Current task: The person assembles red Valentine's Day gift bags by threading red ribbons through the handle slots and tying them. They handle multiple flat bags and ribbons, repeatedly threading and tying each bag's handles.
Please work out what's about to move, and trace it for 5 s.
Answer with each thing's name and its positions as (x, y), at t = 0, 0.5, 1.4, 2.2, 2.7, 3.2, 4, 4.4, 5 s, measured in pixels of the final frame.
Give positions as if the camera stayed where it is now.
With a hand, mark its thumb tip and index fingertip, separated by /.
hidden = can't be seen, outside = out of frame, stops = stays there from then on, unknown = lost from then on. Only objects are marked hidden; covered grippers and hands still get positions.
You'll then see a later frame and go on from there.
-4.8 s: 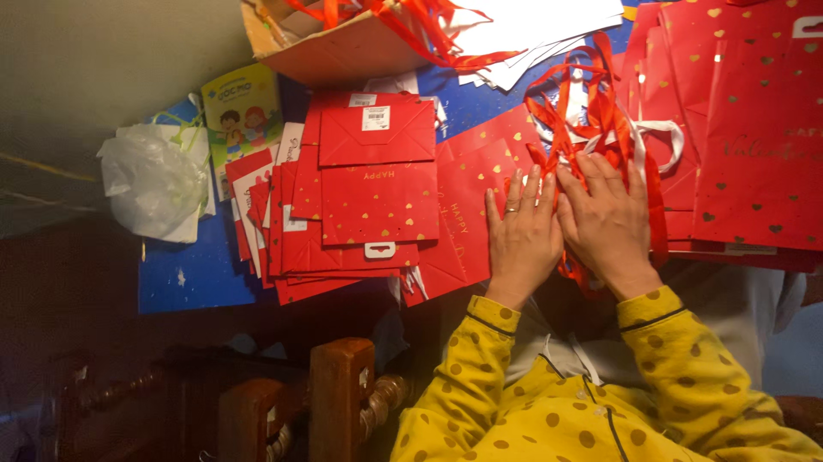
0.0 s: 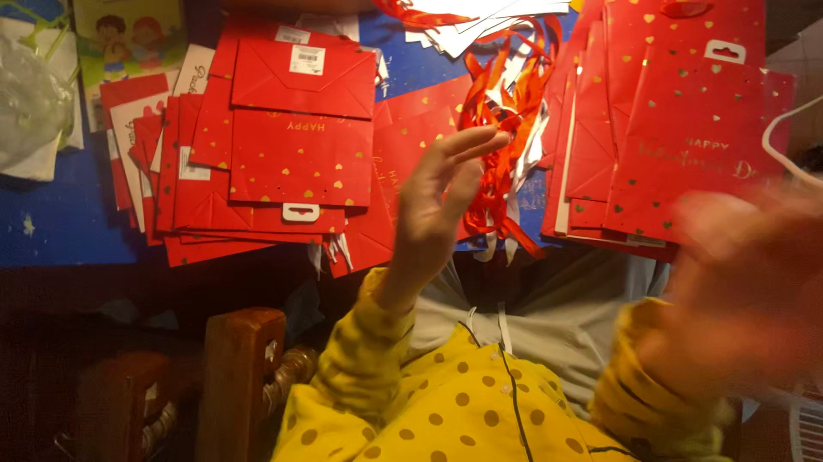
bunch of red and white ribbons: (508, 128) (501, 104) (548, 95) (560, 114) stops
red gift bag with gold hearts and handle: (399, 173) (399, 173) (399, 173) (399, 173) (403, 196) (402, 193) (406, 166) (363, 248) (363, 248)
red gift bag with gold hearts and barcode: (302, 123) (302, 123) (302, 123) (302, 123) (302, 123) (302, 123) (302, 123) (302, 123) (326, 141)
left hand: (481, 174)/(493, 141) (484, 178)/(458, 142) (494, 199)/(479, 155) (508, 207)/(469, 141) (438, 203)/(427, 163) (408, 206)/(385, 163) (409, 179)/(394, 146) (449, 191)/(435, 152) (385, 191)/(377, 183)
right hand: (702, 218)/(739, 153) (473, 181)/(488, 132) (588, 132)/(582, 70) (567, 195)/(567, 175) (503, 221)/(490, 212) (448, 267)/(429, 232) (471, 212)/(479, 177) (490, 138)/(489, 101) (471, 147)/(469, 132)

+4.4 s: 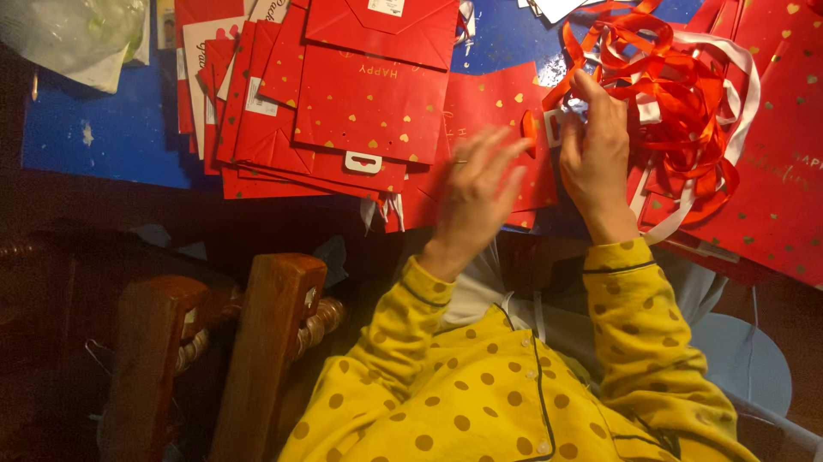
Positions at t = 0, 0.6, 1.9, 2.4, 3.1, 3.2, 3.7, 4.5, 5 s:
red gift bag with gold hearts and barcode: (377, 68) (399, 95) (451, 140) (470, 134) (471, 131) (470, 133) (470, 132) (475, 132) (477, 134)
left hand: (516, 168)/(513, 123) (447, 158)/(441, 148) (474, 170)/(479, 154) (514, 170)/(518, 146) (518, 170)/(520, 150) (517, 170)/(517, 146) (513, 174)/(510, 140) (520, 178)/(523, 156) (513, 172)/(514, 146)
right hand: (570, 118)/(581, 76) (545, 125)/(548, 109) (577, 166)/(577, 146) (643, 162)/(646, 147) (547, 164)/(548, 158) (536, 171)/(538, 166) (534, 181)/(543, 175) (536, 186)/(564, 153) (535, 185)/(544, 145)

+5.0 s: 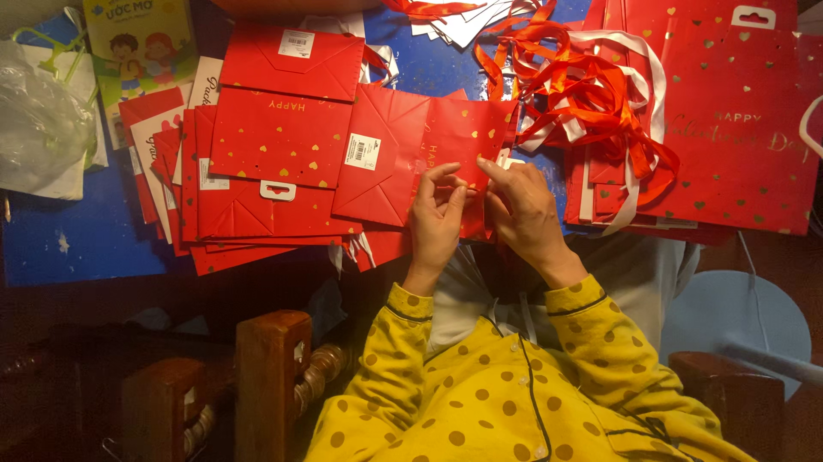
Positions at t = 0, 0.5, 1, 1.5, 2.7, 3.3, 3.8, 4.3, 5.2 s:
single red ribbon: hidden (503, 226) (503, 233) (472, 194) (452, 180) (475, 185) (474, 191) (458, 183) (460, 184)
left hand: (466, 188)/(460, 164) (469, 185)/(473, 179) (476, 190)/(476, 184) (460, 182)/(457, 180) (454, 185)/(410, 148) (483, 195)/(471, 189) (481, 198)/(480, 176) (470, 183)/(468, 181) (453, 179)/(454, 182)
right hand: (488, 195)/(482, 159) (504, 192)/(495, 150) (498, 201)/(497, 146) (496, 191)/(534, 130) (495, 195)/(514, 134) (496, 194)/(512, 136) (497, 196)/(508, 140) (491, 206)/(508, 139) (495, 207)/(502, 141)

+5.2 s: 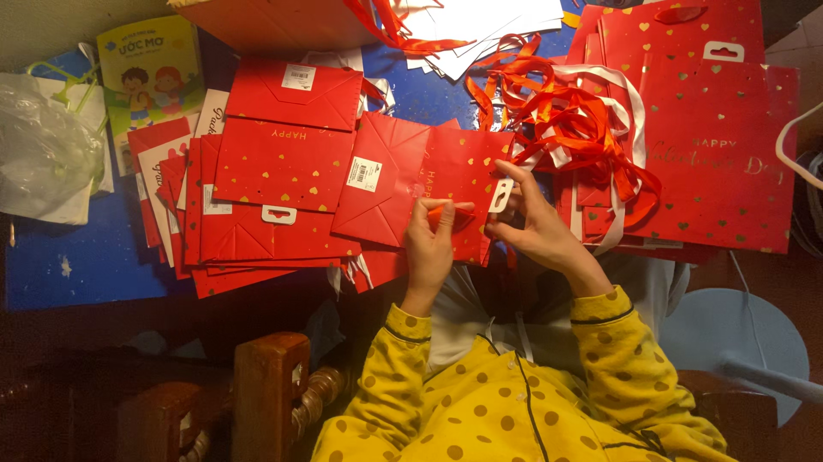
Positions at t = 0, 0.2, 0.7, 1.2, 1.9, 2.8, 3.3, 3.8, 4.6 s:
single red ribbon: (455, 207) (450, 209) (472, 210) (467, 219) (455, 212) (445, 214) (464, 223) stops
left hand: (448, 202)/(449, 205) (426, 198)/(430, 199) (480, 220)/(467, 192) (462, 210)/(460, 209) (450, 209)/(446, 193) (459, 230)/(445, 180) (478, 222)/(474, 210) (460, 212)/(466, 197) (462, 212)/(458, 207)

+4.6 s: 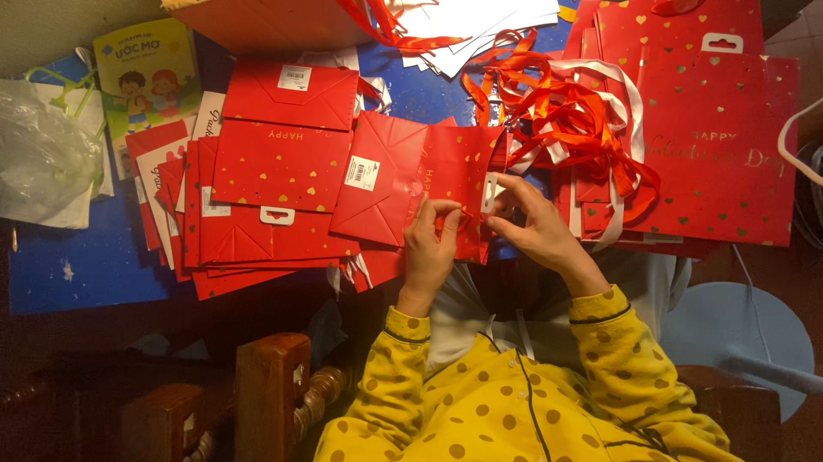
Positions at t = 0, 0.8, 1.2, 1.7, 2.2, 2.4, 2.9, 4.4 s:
single red ribbon: (467, 216) (458, 214) (459, 219) (457, 212) (458, 215) (459, 221) (443, 227) (415, 230)
left hand: (460, 210)/(457, 205) (459, 207)/(451, 200) (470, 213)/(463, 204) (452, 203)/(445, 205) (453, 209)/(448, 209) (450, 214)/(448, 211) (418, 235)/(403, 235) (328, 251)/(330, 234)

